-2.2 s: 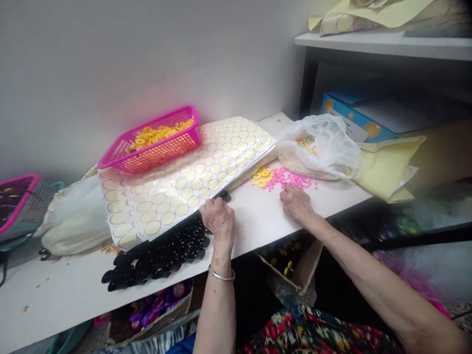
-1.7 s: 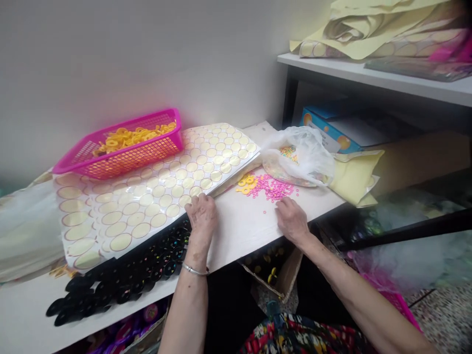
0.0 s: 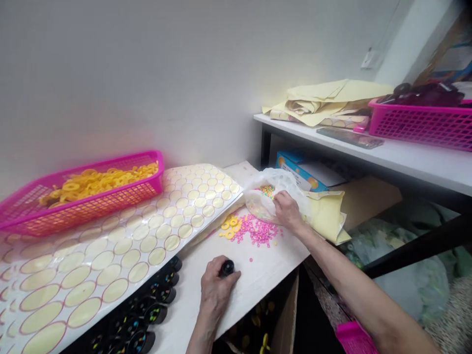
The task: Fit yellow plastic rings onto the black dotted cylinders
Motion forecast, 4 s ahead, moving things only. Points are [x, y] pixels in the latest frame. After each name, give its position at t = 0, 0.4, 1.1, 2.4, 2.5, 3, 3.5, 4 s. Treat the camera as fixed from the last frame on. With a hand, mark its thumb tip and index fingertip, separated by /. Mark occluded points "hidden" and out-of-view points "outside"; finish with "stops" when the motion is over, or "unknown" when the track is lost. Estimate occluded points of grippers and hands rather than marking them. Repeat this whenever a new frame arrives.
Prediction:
black dotted cylinder: [227, 267] [227, 266] [260, 195] [246, 237] [237, 255] [233, 287] [231, 288] [227, 293]
left hand: [236, 272]/[229, 262] [237, 272]/[231, 262] [265, 202]/[266, 196] [255, 245]/[250, 234] [244, 263]/[240, 251] [237, 295]/[236, 280] [231, 300]/[235, 285] [227, 304]/[233, 287]
right hand: [277, 202]/[272, 205] [260, 195]/[259, 195] [271, 179]/[271, 182] [276, 200]/[275, 200] [274, 226]/[273, 224] [253, 263]/[252, 269] stops

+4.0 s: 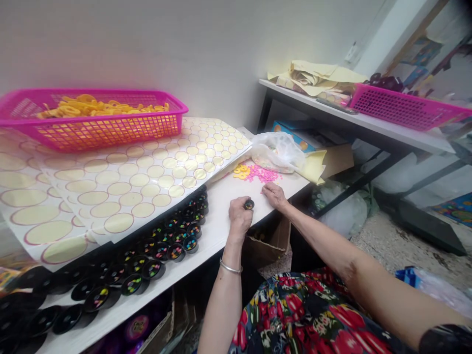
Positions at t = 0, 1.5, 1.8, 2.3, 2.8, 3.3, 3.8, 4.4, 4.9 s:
right hand: [264, 189]/[263, 194] [281, 183]/[279, 186] [276, 171]/[273, 172] [273, 154]/[270, 154] [273, 149]/[270, 151] [255, 201]/[252, 207] [256, 198]/[254, 202] [276, 150]/[273, 152] [263, 192]/[262, 196]

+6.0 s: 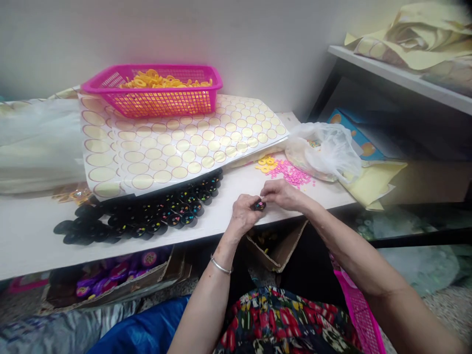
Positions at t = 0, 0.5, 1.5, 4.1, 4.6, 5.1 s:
left hand: [263, 211]/[264, 203] [261, 214]/[262, 204] [263, 195]/[260, 187] [248, 236]/[247, 226] [249, 238]/[249, 231] [249, 238]/[246, 240]
right hand: [263, 198]/[261, 200] [260, 171]/[265, 168] [273, 200]/[270, 192] unknown

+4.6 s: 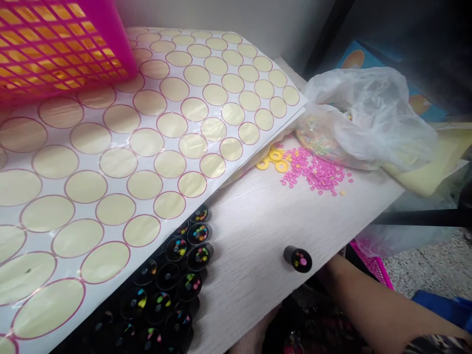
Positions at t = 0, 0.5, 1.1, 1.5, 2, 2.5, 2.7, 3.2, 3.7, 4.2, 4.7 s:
black dotted cylinder: [298, 259] [298, 259] [298, 259] [298, 259] [298, 261] [295, 258] [295, 257] [296, 263] [296, 265] [298, 270] [290, 261]
yellow plastic ring with tab: hidden hidden outside outside [320, 276] [314, 270] [314, 268] [315, 273] [312, 271] [318, 282] [309, 272]
left hand: [280, 289]/[274, 271] [283, 294]/[278, 294] outside outside [311, 310]/[299, 289] [321, 270]/[308, 267] [312, 264]/[304, 257] [315, 260]/[304, 254] [316, 255]/[302, 259] [319, 256]/[309, 260] [337, 282]/[298, 258]

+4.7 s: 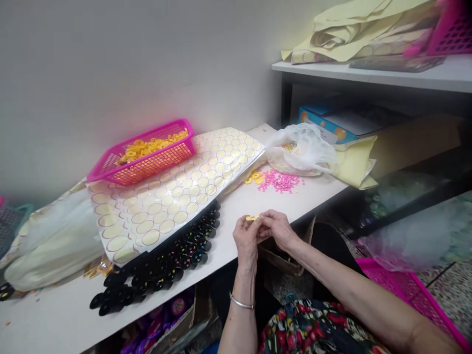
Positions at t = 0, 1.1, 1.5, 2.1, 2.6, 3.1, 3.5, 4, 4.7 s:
black dotted cylinder: [254, 225] [297, 266] [300, 279] hidden hidden hidden hidden hidden hidden
yellow plastic ring with tab: [251, 218] [297, 262] [300, 276] [305, 278] [303, 279] [297, 265] hidden hidden hidden
black dotted cylinder: hidden hidden hidden hidden hidden hidden [199, 277] [199, 264] [265, 224]
left hand: [260, 220]/[252, 218] [312, 280]/[307, 257] [310, 295]/[311, 271] [315, 289]/[318, 277] [313, 292]/[314, 281] [292, 283]/[299, 264] [209, 262]/[198, 266] [208, 250]/[203, 259] [269, 228]/[265, 222]
right hand: [258, 218]/[260, 222] [297, 235]/[288, 246] [302, 270]/[287, 265] [305, 287]/[294, 268] [307, 297]/[291, 274] [290, 276]/[283, 263] [291, 255]/[288, 257] [298, 215]/[294, 217] [274, 216]/[273, 220]

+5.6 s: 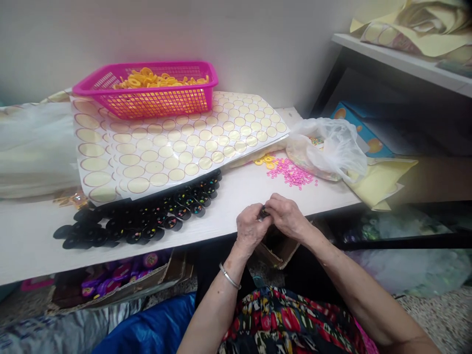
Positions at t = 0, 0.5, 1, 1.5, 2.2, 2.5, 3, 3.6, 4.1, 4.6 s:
yellow plastic ring with tab: hidden hidden [269, 164] [278, 169] [277, 239] [275, 227] [271, 208] [270, 207] [268, 209] [268, 211]
left hand: [266, 216]/[266, 215] [267, 217]/[266, 215] [268, 216]/[264, 209] [268, 211]/[258, 197] [279, 235]/[275, 230] [281, 227]/[279, 220] [259, 205]/[256, 201] [266, 204]/[269, 206] stops
right hand: [269, 207]/[267, 215] [270, 210]/[266, 214] [269, 168]/[273, 165] [276, 174]/[278, 169] [279, 251]/[276, 231] [274, 235]/[270, 231] [272, 215]/[272, 212] [268, 212]/[269, 211] [268, 201]/[263, 208] [268, 200]/[263, 206]

